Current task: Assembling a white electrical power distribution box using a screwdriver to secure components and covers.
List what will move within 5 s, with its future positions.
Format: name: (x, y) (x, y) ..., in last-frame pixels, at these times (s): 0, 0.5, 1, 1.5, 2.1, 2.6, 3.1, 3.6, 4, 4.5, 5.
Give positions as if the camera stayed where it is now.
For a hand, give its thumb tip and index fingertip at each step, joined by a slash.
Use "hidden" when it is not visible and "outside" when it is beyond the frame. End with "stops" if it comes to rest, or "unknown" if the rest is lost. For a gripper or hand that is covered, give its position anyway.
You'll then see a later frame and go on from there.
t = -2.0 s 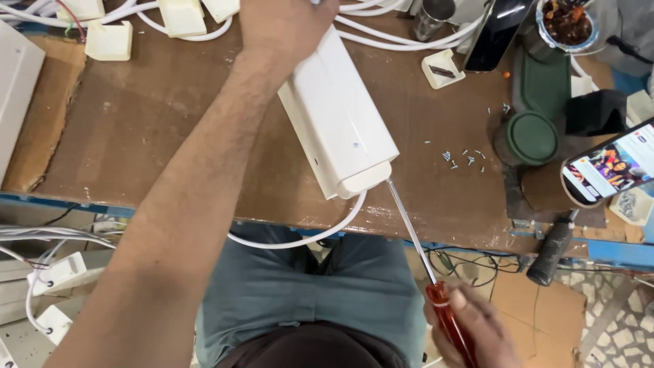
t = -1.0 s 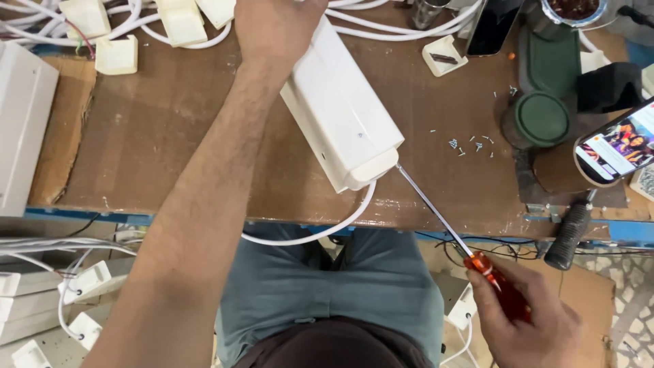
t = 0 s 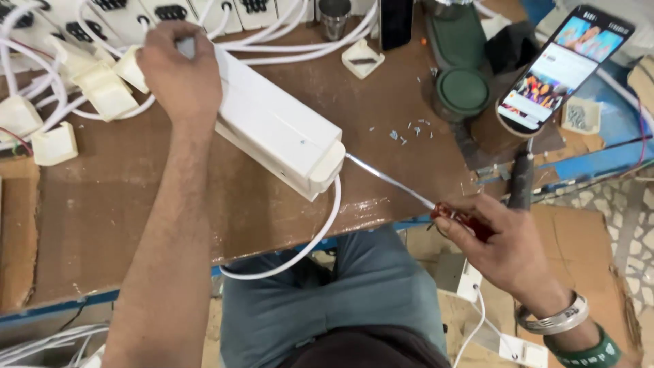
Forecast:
red-handled screwdriver: (437, 210) (437, 216) (426, 228) (432, 219) (438, 207) (433, 217) (428, 214) (430, 218) (427, 215) (430, 214) (434, 219)
right hand: (444, 223)/(449, 208) (444, 220)/(444, 215) (432, 235)/(430, 224) (447, 224)/(438, 228) (440, 222)/(444, 205) (436, 236)/(444, 211) (441, 218)/(442, 214) (441, 218)/(432, 223) (436, 222)/(436, 224) (435, 225)/(440, 218) (435, 238)/(442, 217)

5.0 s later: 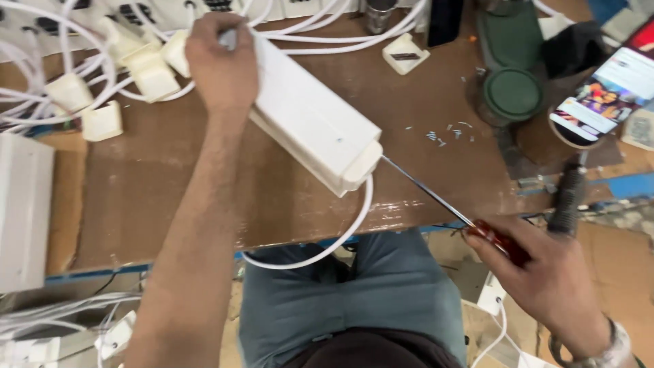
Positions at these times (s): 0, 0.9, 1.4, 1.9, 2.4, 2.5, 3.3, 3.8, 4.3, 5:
red-handled screwdriver: (473, 226) (427, 260) (426, 255) (422, 264) (428, 255) (432, 252) (429, 256) (422, 261) (420, 261) (413, 260)
left hand: (237, 27)/(232, 22) (232, 31)/(228, 26) (233, 32)/(227, 29) (237, 32)/(230, 29) (235, 34)/(230, 33) (235, 33)/(230, 34) (234, 35)/(230, 35) (235, 32)/(229, 32) (233, 33)/(226, 33) (230, 35)/(215, 37)
right hand: (472, 247)/(482, 225) (433, 274)/(442, 258) (446, 264)/(445, 259) (438, 264)/(429, 275) (439, 266)/(438, 262) (446, 261)/(444, 257) (440, 262)/(437, 259) (438, 262)/(432, 260) (438, 262)/(427, 276) (432, 265)/(431, 266)

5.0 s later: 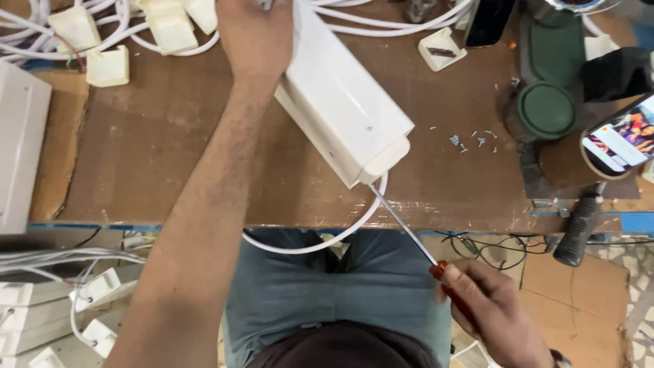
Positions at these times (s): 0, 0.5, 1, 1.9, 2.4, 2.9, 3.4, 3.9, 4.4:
red-handled screwdriver: (436, 266) (435, 269) (436, 266) (443, 269) (484, 245) (492, 243) (490, 243) (486, 248) (488, 251)
left hand: outside outside outside outside outside outside outside outside (312, 179)/(293, 170)
right hand: (457, 275)/(454, 275) (450, 271)/(433, 284) (451, 272)/(440, 278) (463, 269)/(449, 276) (489, 258)/(494, 242) (486, 255)/(506, 232) (486, 266)/(496, 249) (497, 262)/(489, 256) (480, 262)/(491, 249)

